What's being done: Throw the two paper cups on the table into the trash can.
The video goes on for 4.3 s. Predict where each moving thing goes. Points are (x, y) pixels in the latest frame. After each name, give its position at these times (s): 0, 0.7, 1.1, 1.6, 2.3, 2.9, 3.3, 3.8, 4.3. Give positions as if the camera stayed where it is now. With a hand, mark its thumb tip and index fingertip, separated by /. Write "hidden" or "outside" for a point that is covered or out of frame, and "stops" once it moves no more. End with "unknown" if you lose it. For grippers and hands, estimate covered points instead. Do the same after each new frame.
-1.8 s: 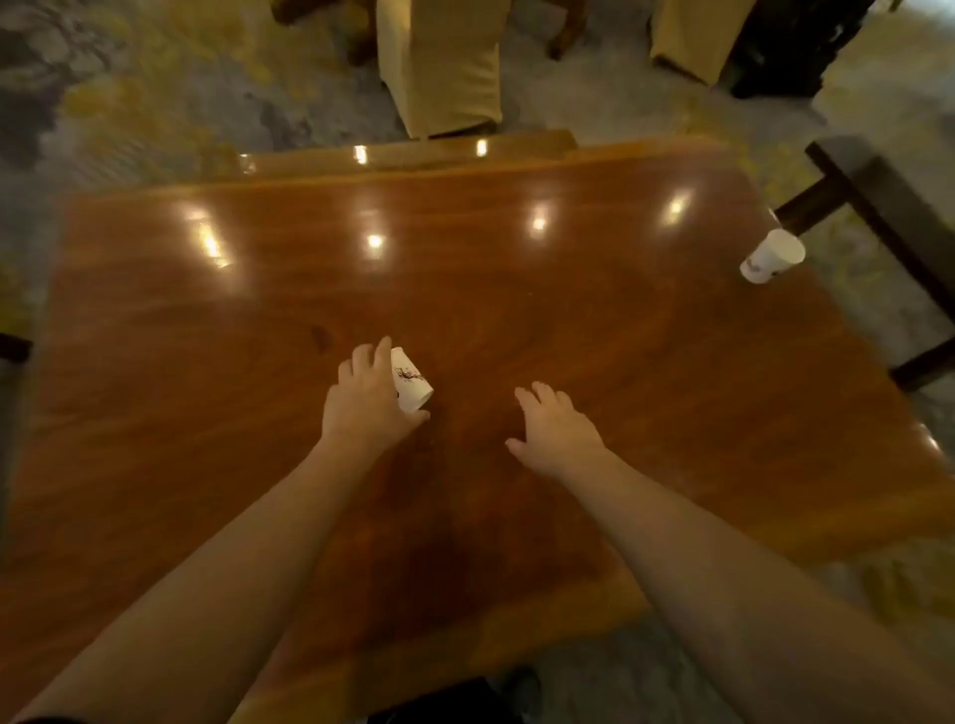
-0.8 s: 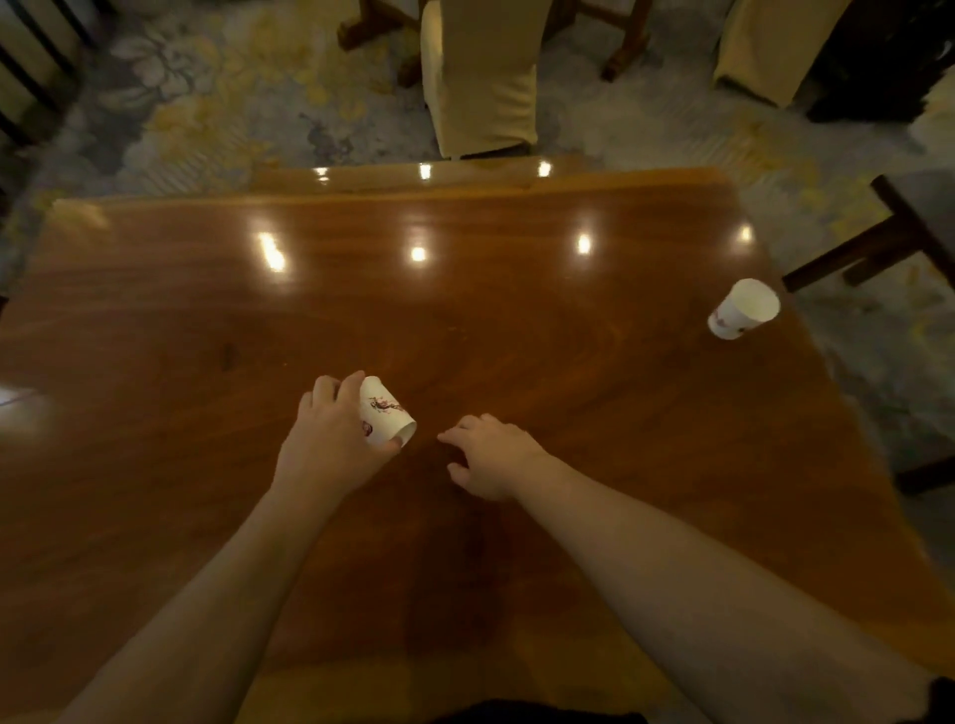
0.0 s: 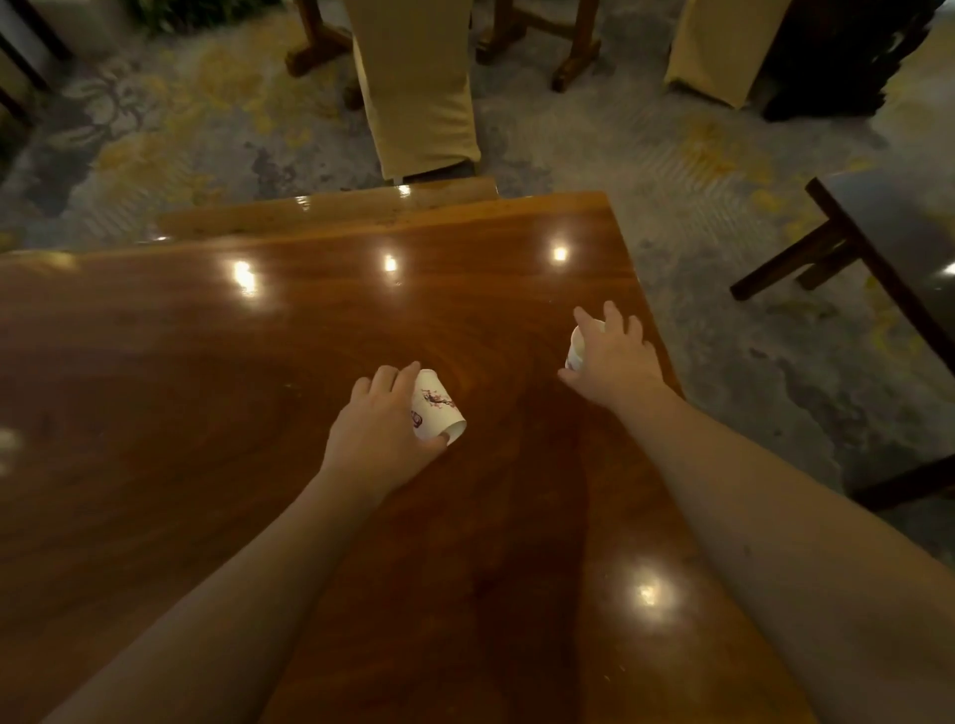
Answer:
white printed paper cup: (436, 408) (307, 516) outside outside outside outside outside outside hidden
white printed paper cup: (582, 345) (532, 445) (424, 691) outside outside outside outside outside hidden
left hand: (452, 432)/(413, 355) (324, 550)/(273, 455) outside/(63, 708) outside outside outside outside outside/(567, 689) outside
right hand: (562, 373)/(582, 310) (521, 467)/(529, 417) outside/(415, 647) outside outside outside outside outside/(671, 711) outside

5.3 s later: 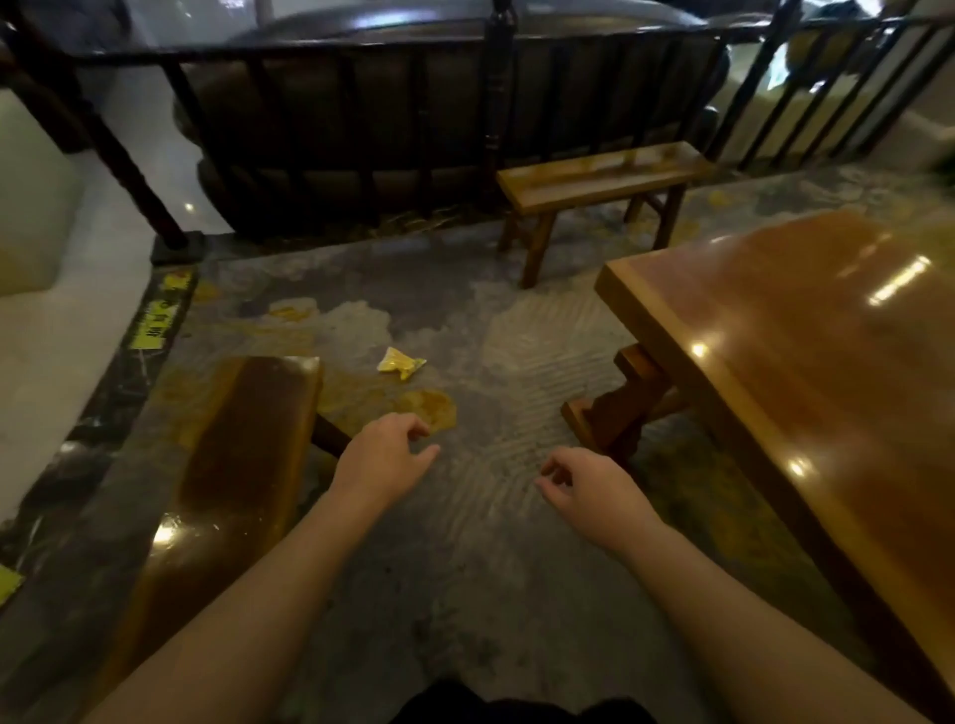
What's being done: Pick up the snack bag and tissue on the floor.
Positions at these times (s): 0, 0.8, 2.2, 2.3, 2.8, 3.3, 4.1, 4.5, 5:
yellow snack bag: (400, 363) (400, 363) (403, 369) (404, 369) (432, 324) (501, 197) (617, 112) (682, 126) (715, 170)
left hand: (439, 446)/(428, 433) (414, 279)/(405, 281) (410, 373)/(409, 366) (406, 371)/(408, 368) (429, 323)/(429, 322) (499, 196)/(500, 194) (608, 114)/(613, 109) (671, 126)/(676, 123) (708, 164)/(710, 165)
right hand: (536, 479)/(541, 476) (475, 285)/(479, 288) (456, 390)/(454, 370) (454, 392)/(453, 371) (466, 334)/(467, 336) (531, 205)/(533, 209) (648, 131)/(654, 135) (703, 142)/(709, 147) (737, 187)/(740, 193)

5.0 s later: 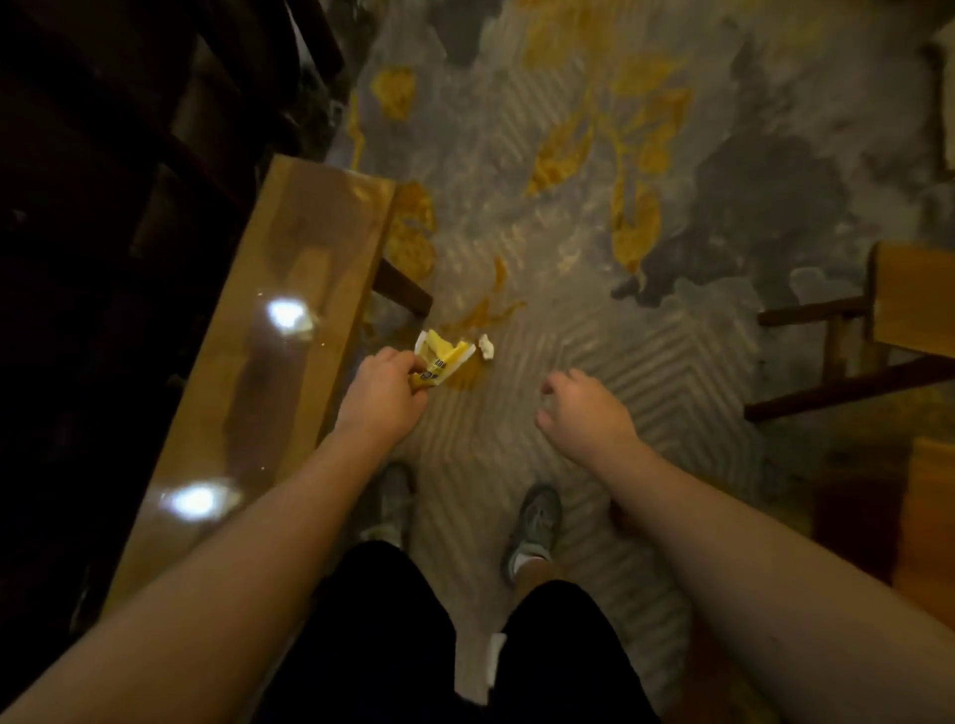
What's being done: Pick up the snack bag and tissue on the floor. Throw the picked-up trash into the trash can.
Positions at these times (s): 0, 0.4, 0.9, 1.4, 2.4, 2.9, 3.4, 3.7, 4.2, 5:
yellow snack bag: (440, 358) (449, 353) (448, 360) (451, 336) outside hidden hidden hidden hidden hidden
crumpled white tissue: (486, 346) (486, 346) (481, 343) (497, 339) outside hidden hidden hidden hidden hidden
left hand: (424, 390)/(421, 369) (437, 369)/(435, 358) (440, 368)/(443, 363) (438, 347)/(440, 338) (945, 428)/outside unknown
right hand: (538, 409)/(546, 392) (503, 369)/(511, 362) (481, 359)/(481, 339) (498, 339)/(500, 335) outside unknown

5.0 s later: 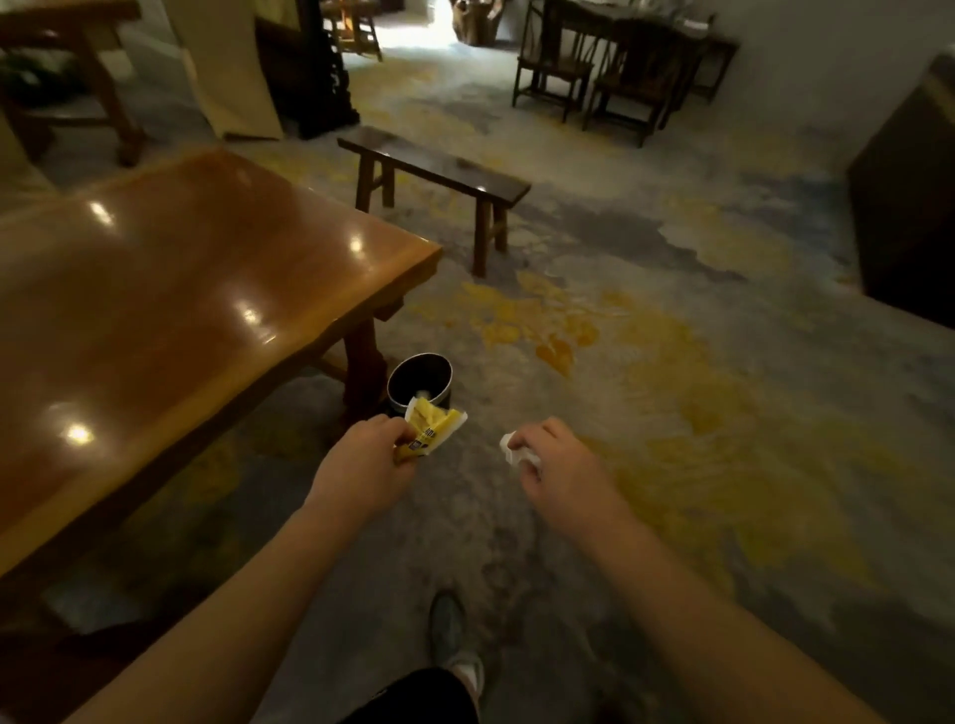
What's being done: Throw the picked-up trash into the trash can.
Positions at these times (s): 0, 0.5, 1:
yellow snack bag: (431, 425) (454, 318) (450, 309)
crumpled white tissue: (518, 449) (512, 310) (497, 286)
left hand: (418, 457)/(415, 434) (451, 339)/(445, 326) (458, 320)/(446, 320)
right hand: (526, 461)/(512, 447) (518, 316)/(508, 310) (501, 288)/(493, 286)

